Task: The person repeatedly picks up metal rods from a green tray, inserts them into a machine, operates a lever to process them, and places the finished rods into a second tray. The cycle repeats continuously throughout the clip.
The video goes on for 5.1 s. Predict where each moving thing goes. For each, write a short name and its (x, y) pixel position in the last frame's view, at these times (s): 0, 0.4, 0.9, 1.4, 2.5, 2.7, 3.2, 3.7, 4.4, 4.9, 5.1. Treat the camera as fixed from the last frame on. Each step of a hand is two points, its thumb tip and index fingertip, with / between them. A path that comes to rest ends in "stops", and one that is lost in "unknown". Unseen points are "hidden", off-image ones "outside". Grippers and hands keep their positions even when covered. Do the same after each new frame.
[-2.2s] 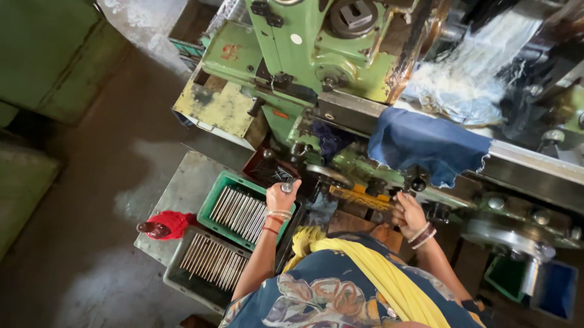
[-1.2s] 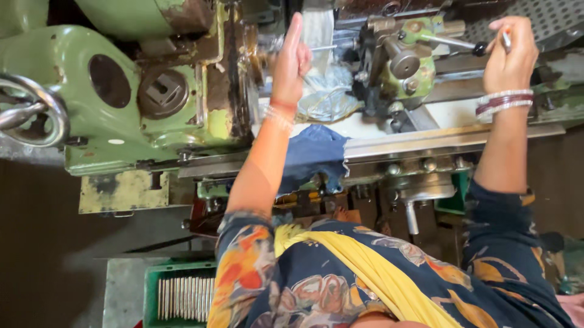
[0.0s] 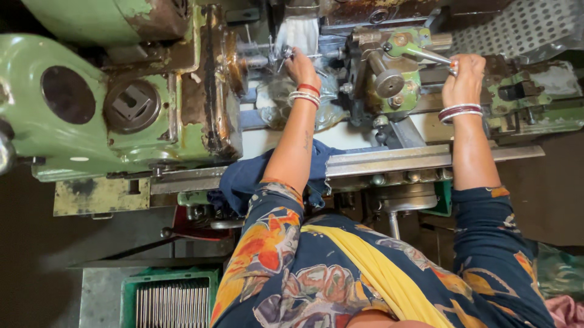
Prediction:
machine lever with black ball knob: (429, 56) (439, 60) (443, 62) (442, 64) (439, 66) (444, 60) (436, 69) (439, 68) (439, 68) hidden hidden
steel rod: (315, 56) (315, 56) (315, 56) (315, 56) (305, 85) (308, 78) (312, 77) hidden hidden (217, 257) (211, 264)
steel rod: (288, 54) (292, 55) (294, 56) (295, 56) (301, 75) (303, 67) (306, 64) (299, 63) hidden hidden hidden
small metal clamp collar: (288, 54) (292, 55) (294, 56) (295, 56) (280, 70) (279, 62) (277, 64) (273, 64) hidden hidden hidden
small metal clamp collar: (273, 60) (273, 60) (273, 60) (273, 60) hidden hidden hidden hidden hidden (221, 251) (222, 252)
left hand: (291, 43)/(296, 48) (294, 45)/(298, 50) (298, 45)/(299, 50) (298, 43)/(301, 50) (278, 54)/(287, 61) (277, 47)/(286, 54) (278, 47)/(282, 47) (324, 73)/(315, 72) (150, 179)/(141, 172) (235, 244)/(221, 236) (230, 251)/(213, 242)
right hand: (457, 67)/(453, 62) (466, 75)/(460, 66) (472, 76)/(467, 68) (474, 81)/(466, 71) (467, 75)/(465, 71) (472, 69)/(468, 69) (456, 93)/(456, 81) unknown

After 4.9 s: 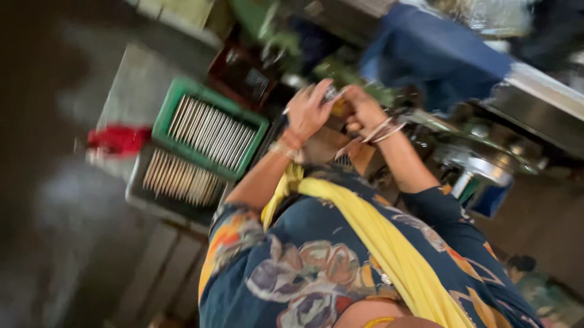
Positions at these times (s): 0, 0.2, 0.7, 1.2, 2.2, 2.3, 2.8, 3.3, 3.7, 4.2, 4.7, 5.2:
steel rod: (310, 100) (296, 105) (294, 107) (211, 122) hidden hidden hidden hidden hidden hidden hidden hidden
steel rod: hidden hidden hidden hidden hidden hidden (209, 188) (291, 85) (340, 77) (318, 95) (307, 99) (297, 104)
small metal clamp collar: (328, 93) (323, 97) (322, 98) (383, 98) (398, 94) (396, 91) (369, 83) (355, 79) (342, 76) (329, 85) (315, 94) (299, 104)
left hand: (336, 98)/(330, 79) (324, 102)/(317, 81) (324, 106)/(321, 89) (220, 116)/(215, 105) (185, 182)/(182, 177) (206, 188)/(204, 186) (217, 181)/(213, 178) (292, 82)/(292, 72) (343, 83)/(344, 69) (353, 106)/(354, 97) (352, 133)/(344, 128) (319, 93)/(298, 105)
right hand: (350, 89)/(346, 96) (335, 90)/(334, 99) (340, 97)/(339, 104) (394, 103)/(392, 109) (410, 101)/(409, 107) (408, 98)/(407, 105) (383, 88)/(381, 95) (337, 79)/(334, 87) (357, 76)/(354, 84) (357, 92)/(357, 105) (344, 130)/(347, 144) (380, 130)/(375, 135)

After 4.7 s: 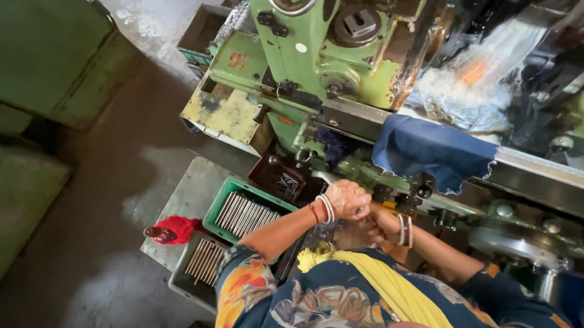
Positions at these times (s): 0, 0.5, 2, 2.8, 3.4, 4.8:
steel rod: hidden (504, 52) (504, 52) (504, 52) (504, 52) (507, 69)
steel rod: (325, 182) (315, 187) (494, 45) (488, 42) (483, 45) (475, 52)
small metal clamp collar: (330, 179) (316, 187) (496, 43) (491, 41) (486, 44) (474, 49)
left hand: (367, 208)/(359, 204) (335, 177)/(319, 187) (511, 26)/(499, 41) (505, 20)/(494, 38) (500, 27)/(496, 41) (485, 35)/(482, 54)
right hand: (363, 211)/(367, 222) (395, 208)/(392, 214) outside outside outside outside

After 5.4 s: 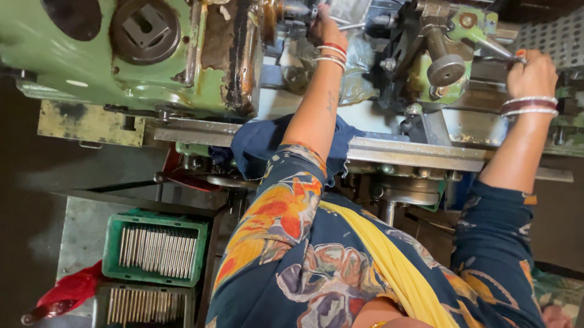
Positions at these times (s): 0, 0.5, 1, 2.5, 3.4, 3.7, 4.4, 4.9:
machine lever with black ball knob: (493, 46) (479, 53) (490, 42) hidden hidden hidden hidden hidden
steel rod: (347, 26) (344, 21) hidden (215, 209) (218, 211) (214, 208) (161, 255) hidden
steel rod: (336, 18) (343, 17) (322, 19) stops
small metal clamp collar: hidden hidden hidden (231, 196) (245, 207) (222, 194) (288, 161) (279, 160)
left hand: outside outside (377, 33)/(367, 31) (234, 198)/(222, 186) (245, 213)/(236, 202) (231, 202)/(214, 191) (164, 250)/(164, 241) (166, 301)/(155, 297)
right hand: (522, 63)/(517, 57) (499, 87)/(503, 69) unknown

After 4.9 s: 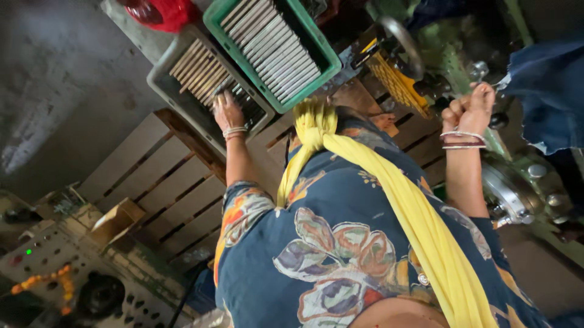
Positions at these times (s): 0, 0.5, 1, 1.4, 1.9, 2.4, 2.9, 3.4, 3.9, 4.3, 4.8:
steel rod: hidden (237, 93) (237, 44) (411, 55) (410, 61) (408, 69) (377, 44) outside outside outside outside
small metal clamp collar: (478, 70) (450, 45) (439, 43) (419, 39) (411, 62) (404, 85) (378, 39) outside outside outside outside
left hand: (231, 96)/(224, 83) (244, 89)/(244, 80) (251, 29)/(248, 23) (418, 56)/(425, 29) (435, 29)/(436, 18) (424, 84)/(415, 77) (411, 43)/(391, 40) outside outside outside outside
right hand: (485, 84)/(476, 88) (457, 58)/(452, 62) (444, 55)/(436, 60) (425, 52)/(417, 57) (446, 24)/(436, 35) (402, 88)/(409, 104) (436, 94)/(428, 103) outside outside outside outside

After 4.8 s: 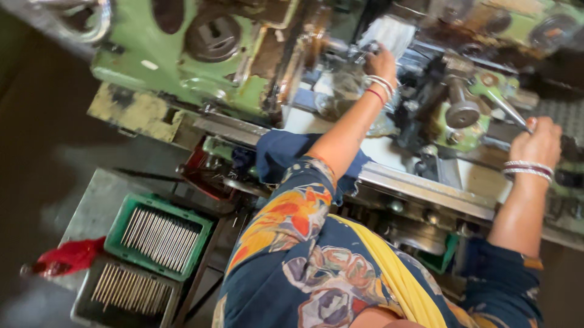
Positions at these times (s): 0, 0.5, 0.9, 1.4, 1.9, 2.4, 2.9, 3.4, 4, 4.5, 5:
machine lever with black ball knob: (508, 109) (505, 111) (505, 110) (511, 109) (495, 116) (515, 110) (515, 110) hidden hidden hidden hidden
steel rod: (378, 61) (378, 61) (378, 61) (375, 82) (378, 78) (326, 116) (276, 153) (228, 188) (217, 212) (209, 209) hidden
steel rod: (373, 48) (370, 51) (371, 49) (374, 68) (378, 62) (382, 59) (382, 59) hidden hidden hidden hidden
small metal clamp collar: (373, 48) (367, 51) (369, 49) (353, 57) (348, 55) (347, 53) hidden hidden hidden hidden hidden
small metal clamp collar: hidden hidden hidden hidden hidden hidden hidden (240, 180) (265, 206) (286, 161) (347, 172)
left hand: (379, 32)/(372, 48) (375, 37)/(370, 48) (376, 35)/(376, 45) (359, 42)/(365, 51) (356, 34)/(362, 38) (394, 68)/(386, 71) (385, 84)/(376, 57) (248, 182)/(238, 175) (262, 202)/(256, 193) (233, 200)/(228, 195) (146, 248)/(138, 239)
right hand: (533, 128)/(532, 130) (527, 131)/(530, 130) (527, 127)/(527, 129) (533, 133)/(534, 129) (513, 141)/(517, 141) outside (475, 227)/(473, 225) (313, 199)/(314, 204) (270, 198)/(274, 206) (299, 168)/(300, 171) (355, 177)/(356, 183)

